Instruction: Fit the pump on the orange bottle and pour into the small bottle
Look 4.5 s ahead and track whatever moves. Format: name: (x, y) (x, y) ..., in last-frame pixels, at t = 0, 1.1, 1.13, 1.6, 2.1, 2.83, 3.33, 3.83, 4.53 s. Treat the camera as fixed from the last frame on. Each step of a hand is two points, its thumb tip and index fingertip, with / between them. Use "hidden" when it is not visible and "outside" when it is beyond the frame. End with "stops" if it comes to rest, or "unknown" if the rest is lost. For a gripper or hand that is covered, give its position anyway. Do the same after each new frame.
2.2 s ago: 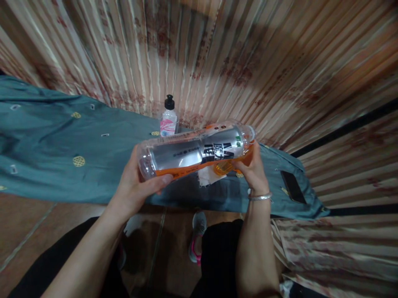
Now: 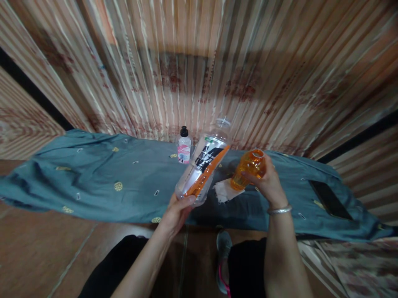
large clear bottle with silver and orange label: (203, 164) (175, 168) (176, 168) (184, 170) (180, 175) stops
orange translucent bottle: (248, 170) (247, 170) (247, 170) (242, 170) (241, 171) (229, 172) (224, 173) (220, 173) (224, 174)
left hand: (198, 196)/(197, 178) (191, 193)/(176, 183) (191, 193)/(177, 183) (184, 184)/(178, 178) (182, 198)/(168, 184) (233, 192)/(212, 167) unknown
right hand: (240, 171)/(253, 151) (236, 172)/(251, 151) (235, 171)/(251, 152) (233, 170)/(249, 150) (232, 168)/(249, 153) (225, 170)/(236, 151) (256, 148)/(256, 145) (265, 203)/(275, 195) (267, 204)/(275, 201)

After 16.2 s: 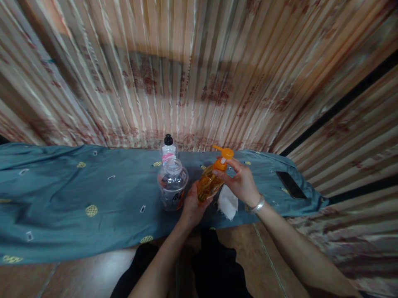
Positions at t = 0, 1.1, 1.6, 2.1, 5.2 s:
orange pump head with tube: (224, 158) hidden (218, 155) (230, 166) (209, 146)
white tissue: (228, 202) (234, 179) (224, 188) (237, 186) (224, 199)
right hand: (211, 170)/(213, 161) (233, 173)/(227, 164) (224, 188)/(224, 174) (232, 175)/(225, 173) (219, 184)/(214, 185)

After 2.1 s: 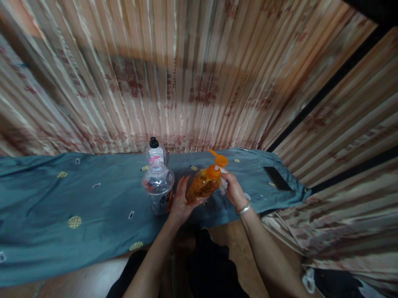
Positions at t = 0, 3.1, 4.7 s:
orange pump head with tube: (218, 166) (197, 147) (196, 147)
white tissue: (223, 185) (212, 198) (215, 201)
left hand: (199, 198)/(188, 178) (200, 182)/(197, 177) (203, 183)/(198, 179)
right hand: (219, 174)/(213, 172) (208, 184)/(203, 185) (213, 185)/(207, 186)

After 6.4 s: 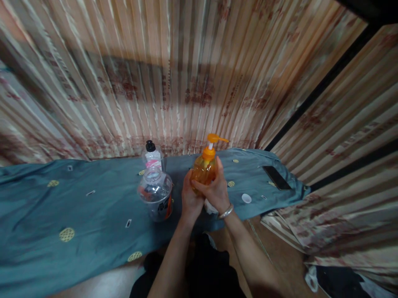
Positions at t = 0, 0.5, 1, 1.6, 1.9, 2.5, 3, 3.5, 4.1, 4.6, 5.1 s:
orange translucent bottle: (203, 174) (213, 153) (214, 149) (209, 149) (209, 150) (207, 157) stops
orange pump head with tube: (211, 144) (227, 127) (225, 128) (224, 131) stops
white tissue: (210, 208) (210, 208) (210, 208) (210, 208) (210, 208) (207, 204) (193, 209) stops
small bottle with pink label and black cap: (153, 160) (153, 160) (153, 160) (153, 160) (153, 160) (153, 160) (153, 160) (153, 160) (161, 159) (197, 177) (189, 203)
left hand: (207, 186)/(195, 172) (206, 187)/(190, 172) (204, 192)/(192, 177) (202, 199)/(192, 183) (197, 209)/(191, 192) (179, 225)/(180, 222) (153, 221)/(147, 212) (171, 209)/(148, 192) (169, 212)/(149, 192) (164, 207)/(151, 198) unknown
right hand: (191, 181)/(215, 156) (208, 155)/(229, 142) (207, 151)/(230, 140) (204, 152)/(229, 144) (203, 155)/(229, 146) (213, 194)/(208, 189) (198, 194)/(193, 191) (181, 181)/(181, 172) (157, 161)/(163, 147) (201, 165)/(208, 161) (192, 193)/(195, 180)

